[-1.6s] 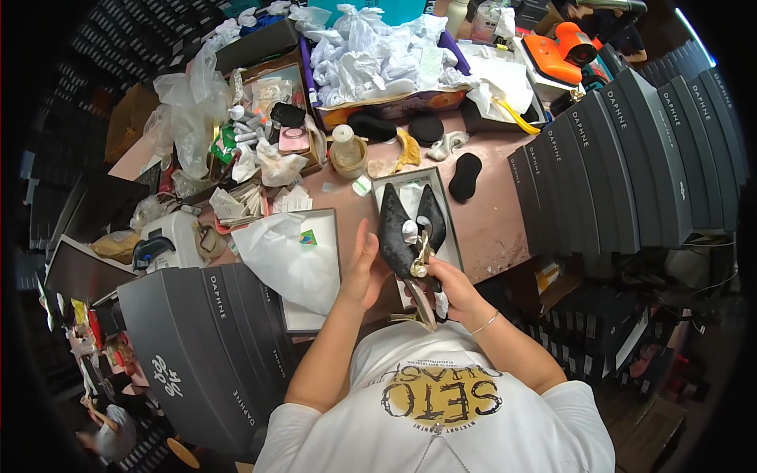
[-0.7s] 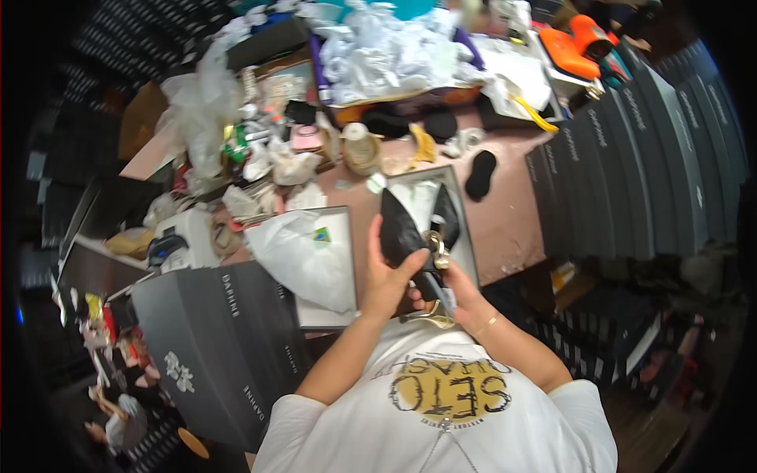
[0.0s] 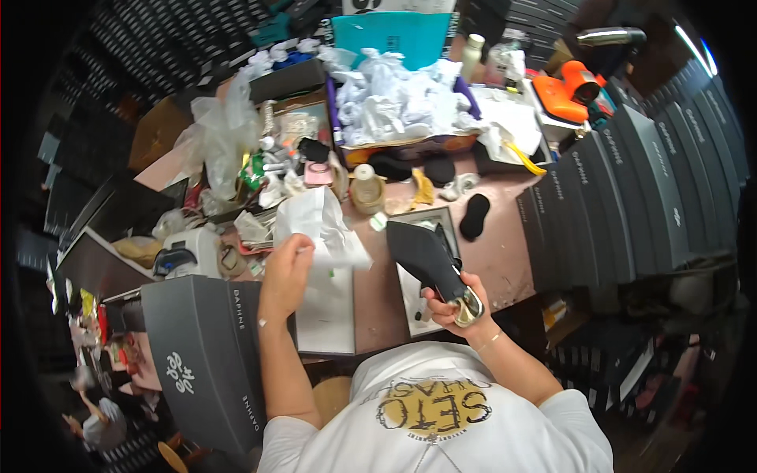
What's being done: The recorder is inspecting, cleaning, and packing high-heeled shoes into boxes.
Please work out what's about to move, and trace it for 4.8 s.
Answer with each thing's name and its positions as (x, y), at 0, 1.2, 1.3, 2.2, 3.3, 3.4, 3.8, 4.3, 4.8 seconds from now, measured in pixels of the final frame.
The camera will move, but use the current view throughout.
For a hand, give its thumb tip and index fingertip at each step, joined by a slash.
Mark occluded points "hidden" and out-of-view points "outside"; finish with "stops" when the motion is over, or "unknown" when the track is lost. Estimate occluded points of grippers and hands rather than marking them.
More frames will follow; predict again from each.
black pointed high-heeled shoe: (431, 267) (408, 269) (418, 284) (292, 262) (516, 282) (508, 285) (546, 296) hidden hidden
black pointed high-heeled shoe: (445, 246) (445, 246) (445, 246) (445, 246) (331, 272) stops
white fabric dust bag: (319, 228) (399, 261) (410, 280) (323, 270) (516, 282) (506, 285) (541, 297) (418, 287) (411, 283)
white fabric dust bag: (413, 296) (413, 296) (413, 296) (413, 296) (349, 306) (366, 316) stops
white paper divider sheet: hidden hidden hidden hidden (431, 279) (431, 279) (426, 293) (441, 244) (421, 267)
left hand: (312, 249)/(309, 247) (401, 321)/(412, 304) (416, 331)/(431, 317) (333, 297)/(331, 283) (348, 302)/(321, 268) (375, 300)/(367, 267) (423, 277)/(427, 273) (411, 241)/(423, 226) (374, 286)/(359, 262)
right hand: (466, 273)/(434, 288) (413, 273)/(403, 262) (425, 265)/(406, 255) (419, 322)/(396, 304) (511, 299)/(515, 275) (502, 303)/(507, 278) (532, 318)/(541, 294) (419, 313)/(426, 285) (427, 308)/(435, 283)

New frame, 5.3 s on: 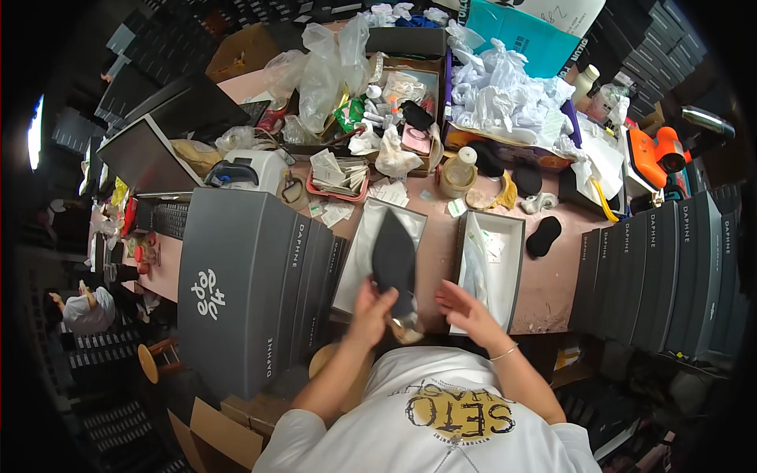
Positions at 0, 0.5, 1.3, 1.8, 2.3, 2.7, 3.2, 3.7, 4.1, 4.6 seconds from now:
black pointed high-heeled shoe: (395, 270) (482, 320) (433, 302) (479, 301) (499, 272) (496, 257) (518, 279) (538, 301) hidden hidden
white fabric dust bag: (374, 242) (388, 273) (406, 299) (435, 248) (501, 268) (507, 283) (401, 268) (519, 291) (485, 270) hidden
grey shoebox base with white interior: (488, 272) (488, 272) (488, 272) (488, 272) (488, 272) (488, 272) (488, 272) (488, 272) (488, 272) (483, 286)
grey shoebox lid with white logo: (371, 267) (371, 267) (371, 267) (371, 267) (371, 267) (371, 267) (371, 267) (371, 267) (371, 267) (490, 273)
left hand: (401, 290)/(395, 270) (400, 225)/(394, 220) (398, 257)/(407, 250) (459, 267)/(459, 261) (485, 342)/(490, 340) (497, 392)/(509, 385) (379, 273)/(371, 240) (485, 272)/(490, 221) (439, 293)/(434, 279) (446, 314)/(450, 294)
right hand: (450, 314)/(448, 284) (490, 358)/(482, 337) (455, 303)/(435, 294) (496, 295)/(474, 307) (506, 274)/(494, 256) (504, 274)/(491, 255) (422, 334)/(415, 306) (530, 336)/(538, 298) (493, 280)/(512, 260) (514, 298)/(518, 276)

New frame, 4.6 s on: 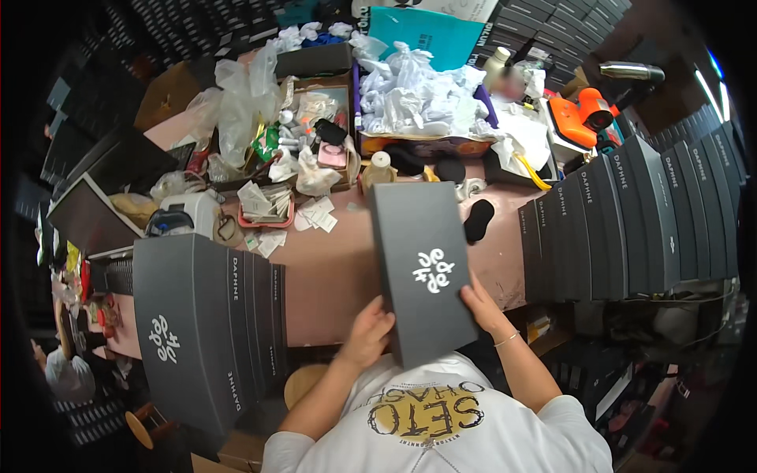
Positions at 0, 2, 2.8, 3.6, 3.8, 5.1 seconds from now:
grey shoebox base with white interior: (423, 281) (644, 218) stops
grey shoebox lid with white logo: (426, 267) (672, 210) stops
grey shoebox lid with white logo: (180, 331) (300, 292) (424, 278) (319, 297) stops
grey shoebox base with white interior: (247, 325) (301, 308) (425, 288) (422, 273) stops
white fabric dust bag: hidden hidden hidden (418, 278) (463, 263) (395, 288)
left hand: (392, 315)/(392, 296) (276, 350)/(255, 328) (387, 292)/(382, 290) (403, 292)/(402, 283) (421, 290)/(419, 270) (371, 263)/(403, 270)
right hand: (457, 285)/(458, 264) (354, 339)/(348, 289) (458, 285)/(446, 287) (429, 276)/(425, 245) (478, 264)/(489, 228) (439, 297)/(438, 293)

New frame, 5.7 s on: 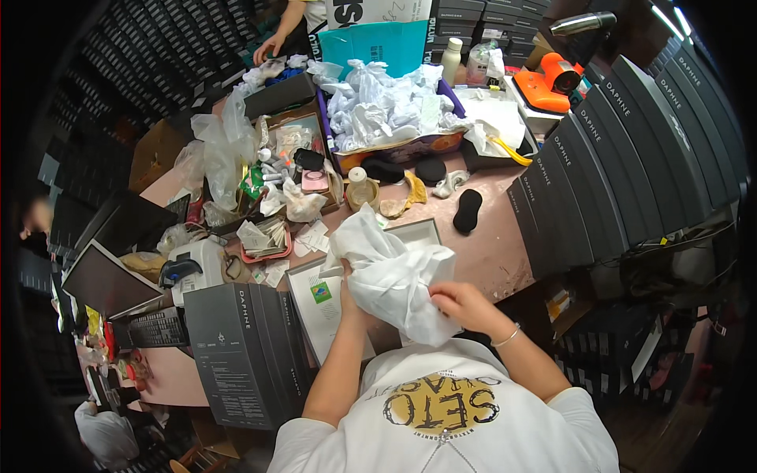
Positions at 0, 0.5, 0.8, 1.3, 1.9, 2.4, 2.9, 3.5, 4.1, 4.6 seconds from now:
white fabric dust bag: (394, 276) (389, 280) (392, 274) (293, 263) (318, 300) stops
black pointed high-heeled shoe: hidden (373, 274) (381, 273) (423, 305) (397, 295) (375, 290) (375, 306) (362, 317) (312, 334) (374, 320)
white tissue paper wad: hidden hidden hidden (442, 301) (401, 301) hidden hidden hidden hidden hidden
left hand: (341, 255)/(373, 249) (339, 272)/(359, 264) (329, 280)/(338, 261) (295, 281)/(292, 267) (397, 325)/(398, 300) (392, 306)/(376, 284) (383, 308)/(375, 296) (353, 277)/(345, 258) (287, 276)/(283, 250) (352, 274)/(349, 265)
right hand: (436, 301)/(432, 298) (417, 325)/(404, 311) (405, 311)/(406, 289) (463, 317)/(452, 308) (418, 306)/(406, 294) (431, 259)/(432, 251) (367, 283)/(371, 287) (364, 336)/(361, 307) (307, 332)/(276, 285) (354, 331)/(367, 317)

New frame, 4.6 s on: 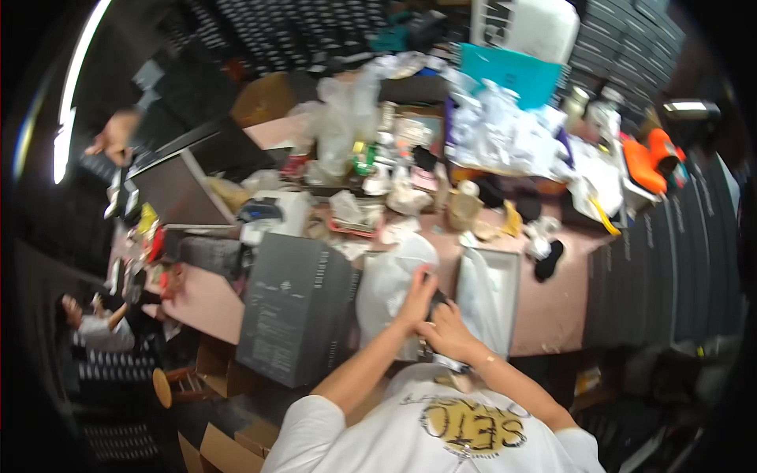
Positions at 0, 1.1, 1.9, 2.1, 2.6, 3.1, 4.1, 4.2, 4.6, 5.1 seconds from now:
white fabric dust bag: (477, 298) (477, 298) (477, 298) (476, 300) (483, 297) (460, 278) (430, 273) (429, 249) (485, 303) (496, 289)
black pointed high-heeled shoe: (438, 325) (439, 316) (441, 319) (406, 287) (402, 276) stops
black pointed high-heeled shoe: hidden hidden hidden hidden hidden hidden (532, 292) (540, 286) (560, 282) (463, 315)
white tissue paper wad: hidden (502, 263) (442, 309) (409, 281) (402, 276) stops
white tissue paper wad: hidden hidden hidden hidden hidden hidden hidden (535, 284) (559, 282) (521, 294)
left hand: (431, 277)/(429, 267) (442, 338)/(428, 305) (438, 334)/(430, 308) (404, 301)/(382, 278) (454, 354)/(453, 353) (438, 301)/(445, 293) (396, 242)/(400, 245) (391, 224)/(383, 216) (464, 327)/(460, 313) (471, 341)/(465, 310)
right hand: (413, 329)/(428, 322) (506, 271)/(510, 251) (467, 311)/(472, 281) (481, 332)/(486, 314) (497, 315)/(501, 306) (482, 301)/(499, 275) (538, 298)/(538, 298) (550, 299)/(553, 301) (581, 295)/(582, 295) (464, 320)/(478, 313)

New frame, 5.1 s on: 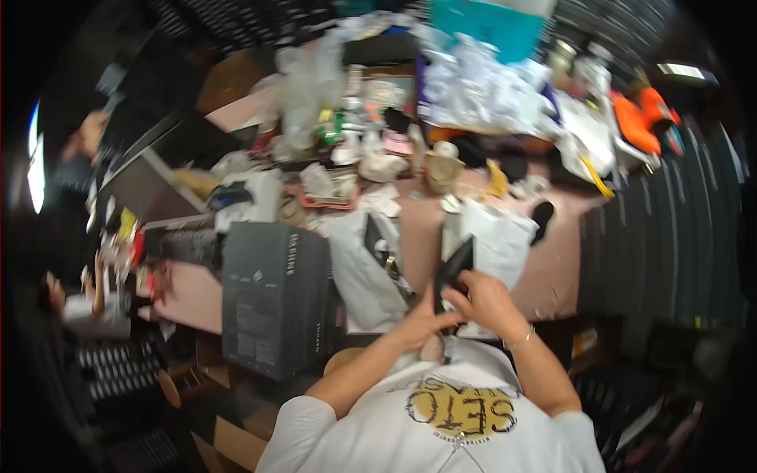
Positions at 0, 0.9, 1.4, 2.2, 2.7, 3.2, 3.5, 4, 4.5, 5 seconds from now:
black pointed high-heeled shoe: (450, 287) (429, 284) (434, 278) (423, 292) (431, 294) (427, 299) (436, 292) (443, 279) (445, 275) (467, 266)
white tissue paper wad: (510, 265) (440, 283) hidden hidden hidden hidden (455, 251) (445, 279) (448, 271) (465, 269)
left hand: (459, 315)/(451, 281) (438, 298)/(418, 279) (405, 284)/(437, 274) (417, 252)/(422, 253) (427, 245)/(434, 243) (426, 263)/(422, 250) (442, 310)/(438, 296) (448, 305)/(457, 291) (450, 298)/(459, 293) (462, 291)/(467, 279)
right hand: (451, 294)/(465, 286) (451, 285)/(441, 270) (424, 298)/(425, 280) (409, 305)/(416, 296) (420, 276)/(426, 280) (473, 276)/(460, 271) (455, 261)/(455, 241) (455, 276)/(455, 268) (458, 277)/(461, 267) (461, 276)/(482, 246)

